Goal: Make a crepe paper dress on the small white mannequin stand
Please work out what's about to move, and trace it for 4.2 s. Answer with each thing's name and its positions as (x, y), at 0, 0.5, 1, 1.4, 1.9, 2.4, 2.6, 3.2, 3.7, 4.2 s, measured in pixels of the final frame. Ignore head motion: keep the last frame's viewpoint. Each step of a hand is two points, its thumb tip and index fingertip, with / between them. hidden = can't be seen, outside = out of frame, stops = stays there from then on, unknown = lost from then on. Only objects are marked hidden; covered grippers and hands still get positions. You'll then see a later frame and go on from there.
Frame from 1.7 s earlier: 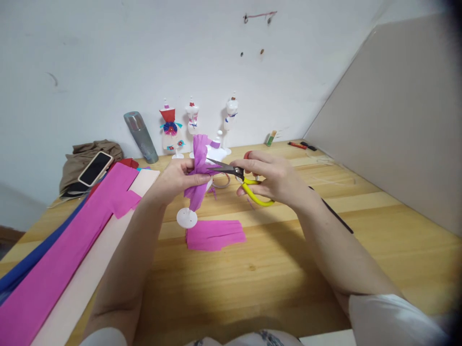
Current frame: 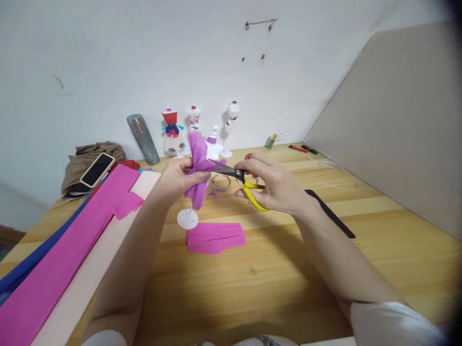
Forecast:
small white mannequin stand with purple crepe paper dress: (201, 166) (202, 165) (201, 163) (200, 162) (199, 162) (198, 158) (197, 157) (198, 157) (199, 158) (201, 162)
left hand: (213, 174)/(211, 172) (214, 172)/(212, 169) (213, 170)/(210, 168) (212, 166)/(208, 167) (209, 167)/(202, 172) (206, 163)/(197, 173) (204, 161)/(194, 172) (204, 162)/(194, 173) (206, 161)/(196, 173) (210, 167)/(205, 171)
right hand: (232, 187)/(233, 177) (231, 187)/(231, 173) (230, 184)/(231, 171) (227, 184)/(230, 170) (225, 187)/(231, 170) (223, 189)/(232, 173) (222, 190)/(231, 172) (220, 191)/(230, 174) (222, 189)/(230, 175) (224, 186)/(233, 173)

